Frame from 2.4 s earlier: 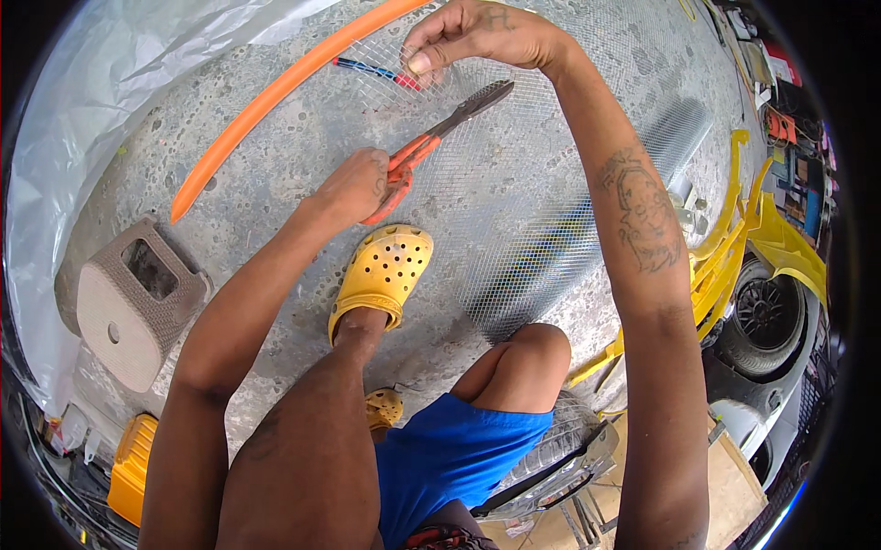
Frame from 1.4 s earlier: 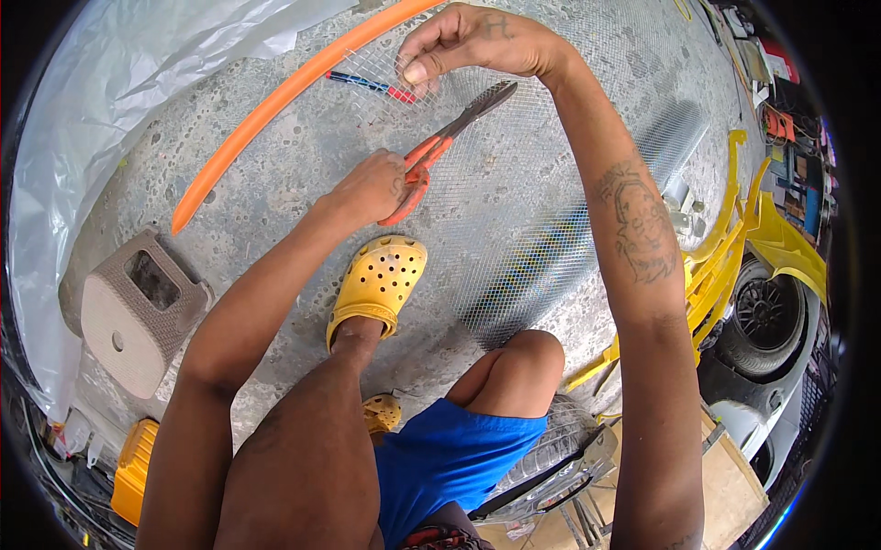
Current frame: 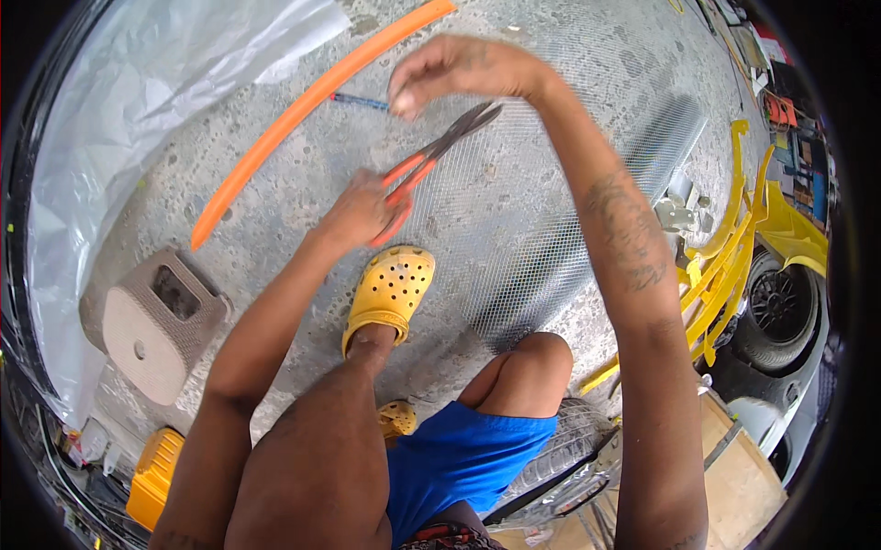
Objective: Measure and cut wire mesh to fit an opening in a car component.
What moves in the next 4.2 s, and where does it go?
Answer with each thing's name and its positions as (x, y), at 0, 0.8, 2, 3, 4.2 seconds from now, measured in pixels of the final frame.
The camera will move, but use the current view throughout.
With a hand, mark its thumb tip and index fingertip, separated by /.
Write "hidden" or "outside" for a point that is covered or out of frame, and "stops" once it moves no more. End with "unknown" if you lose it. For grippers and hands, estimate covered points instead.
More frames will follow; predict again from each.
orange-handled metal snips: (429, 154) (267, 327) hidden hidden hidden
strip of wire mesh: (406, 117) (403, 228) (395, 203) (413, 172) (419, 200)
left hand: (389, 204)/(381, 191) (263, 229)/(255, 219) (413, 179)/(409, 176) (402, 150)/(398, 155) (276, 279)/(267, 273)
right hand: (400, 113)/(393, 107) (465, 283)/(490, 224) (508, 270)/(531, 265) (476, 154)/(469, 175) (436, 151)/(438, 155)

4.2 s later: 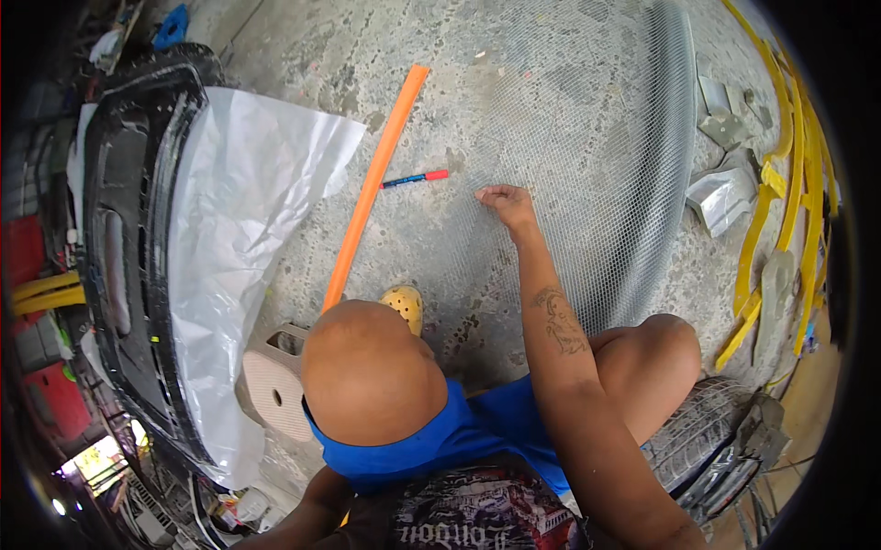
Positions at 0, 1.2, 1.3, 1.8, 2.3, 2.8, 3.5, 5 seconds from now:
orange-handled metal snips: hidden (338, 169) (369, 144) (385, 142) (389, 138) (382, 142) stops
strip of wire mesh: (475, 241) (455, 231) (462, 233) (465, 214) (466, 220) (464, 223) (454, 207) hidden
left hand: (390, 342)/(383, 340) (301, 211)/(299, 198) (322, 176)/(319, 166) (346, 151)/(352, 146) (344, 148)/(349, 141) (339, 148)/(338, 147) (333, 148)/(342, 144) (332, 148)/(347, 148)
right hand: (474, 194)/(480, 195) (461, 196)/(468, 196) (468, 200)/(476, 200) (472, 211)/(478, 209) (472, 209)/(479, 210) (462, 207)/(467, 210) (468, 172)/(469, 168) unknown

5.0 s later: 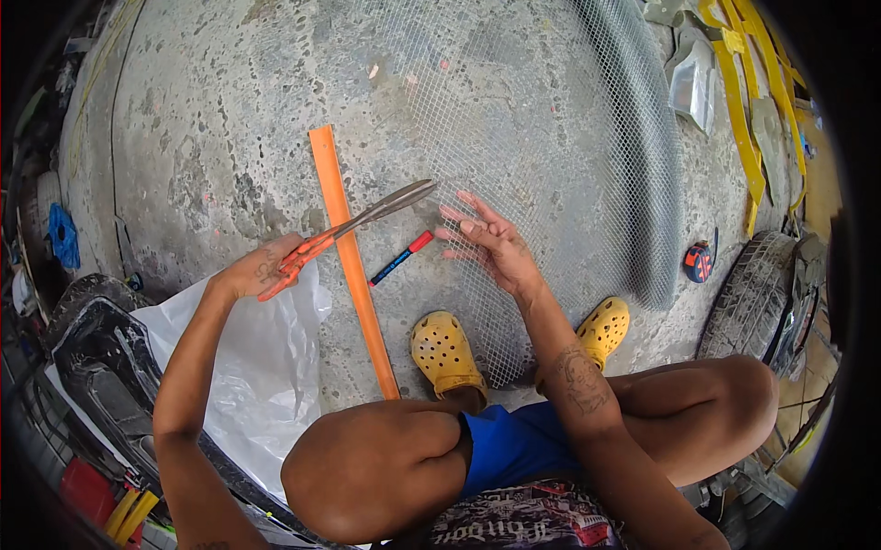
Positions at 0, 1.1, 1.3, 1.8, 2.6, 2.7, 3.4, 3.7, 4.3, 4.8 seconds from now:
orange-handled metal snips: (339, 231) (361, 213) (358, 212) (369, 207) (377, 201) (377, 201) (323, 218) (369, 136) (388, 145) (388, 145)
strip of wire mesh: hidden (484, 280) (484, 279) (480, 278) (483, 273) (483, 273) (488, 279) (479, 259) (433, 224) hidden
left hand: (298, 271)/(312, 258) (317, 237)/(322, 234) (315, 232)/(319, 231) (325, 231)/(332, 227) (330, 229)/(329, 221) (329, 228)/(331, 220) (296, 265)/(295, 250) (357, 191)/(348, 181) (434, 259)/(423, 274) unknown

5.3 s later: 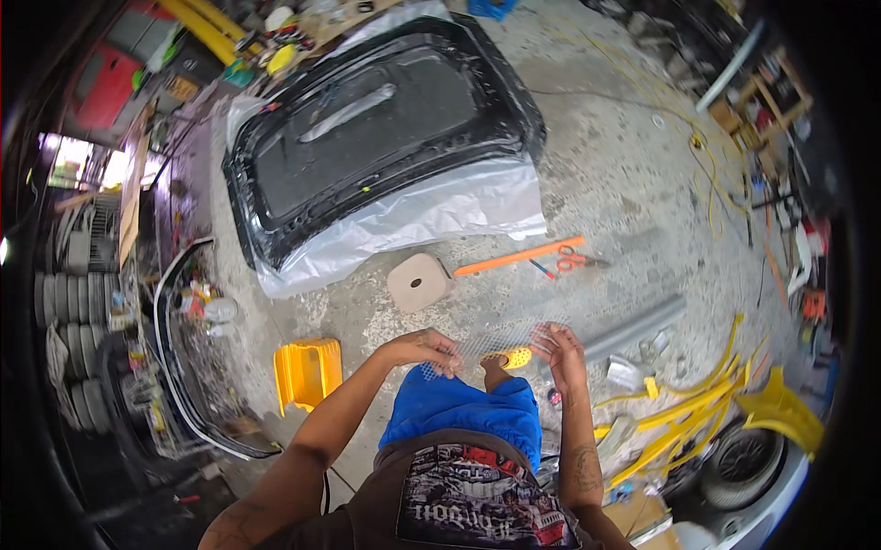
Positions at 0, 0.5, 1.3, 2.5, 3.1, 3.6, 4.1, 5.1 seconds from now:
strip of wire mesh: (493, 342) (341, 341) (300, 281) (379, 198) (380, 195) (369, 201) (349, 210) (364, 201)
left hand: (456, 362)/(460, 366) (310, 373)/(320, 371) (272, 298)/(274, 296) (349, 210)/(350, 212) (351, 209)/(353, 210) (340, 215)/(344, 216) (306, 233)/(310, 233) (325, 218)/(328, 219)
right hand: (558, 329)/(552, 326) (384, 304)/(382, 305) (332, 251)/(339, 247) (256, 125)/(242, 124) (409, 189)/(412, 193) (400, 190)/(402, 191) (384, 219)/(387, 224) (399, 194)/(401, 194)

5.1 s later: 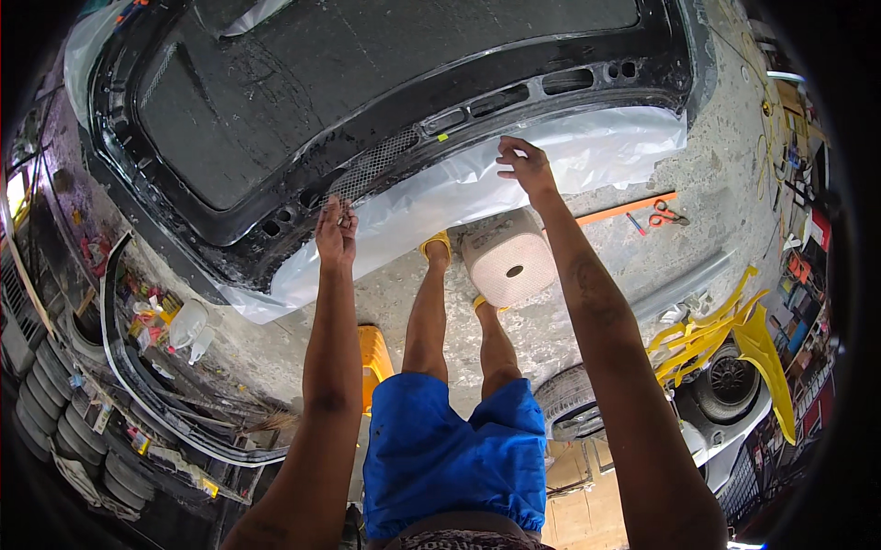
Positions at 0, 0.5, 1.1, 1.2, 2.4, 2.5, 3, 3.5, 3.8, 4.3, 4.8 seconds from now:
strip of wire mesh: (406, 148) (408, 150) (411, 146) (410, 146) (407, 148) (413, 148) (402, 148) (420, 142) (390, 150) (384, 157) (388, 141)
left hand: (331, 200)/(337, 198) (328, 201)/(331, 199) (336, 191)/(338, 190) (335, 192)/(338, 192) (339, 193)/(343, 193) (341, 193)/(345, 193) (341, 186)/(348, 186) (349, 192)/(353, 194) (340, 199)/(345, 199) (330, 190)/(328, 188) (332, 179)/(323, 179)
right hand: (504, 149)/(499, 141) (487, 138)/(492, 122) (482, 126)/(488, 107) (476, 125)/(479, 109) (462, 123)/(471, 117) (476, 127)/(484, 115) (622, 312)/(625, 302) (554, 293)/(554, 275) (521, 268)/(508, 240) (515, 267)/(494, 257) (450, 252)/(447, 245)

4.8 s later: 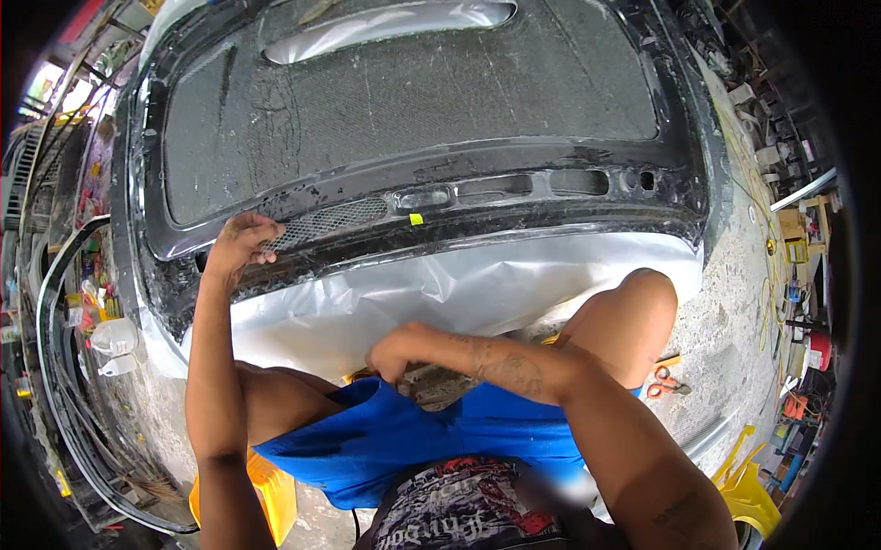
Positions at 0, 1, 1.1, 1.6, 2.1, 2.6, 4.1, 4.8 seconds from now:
strip of wire mesh: (358, 213) (366, 214) (364, 213) (374, 209) (376, 208) (384, 203) (394, 200) (397, 209)
left hand: (279, 226)/(273, 227) (303, 255)/(286, 229) (302, 253)/(287, 228) (319, 243)/(312, 224) (318, 241)/(313, 227) (337, 234)/(331, 226) (332, 208)/(331, 217) (330, 226)/(333, 230)
right hand: (393, 386)/(393, 378) (453, 188)/(452, 188) (449, 190)/(451, 188) (452, 179)/(447, 185) (454, 169)/(448, 176) (457, 164)/(455, 172) (469, 154)/(463, 164) (475, 202)/(477, 194)

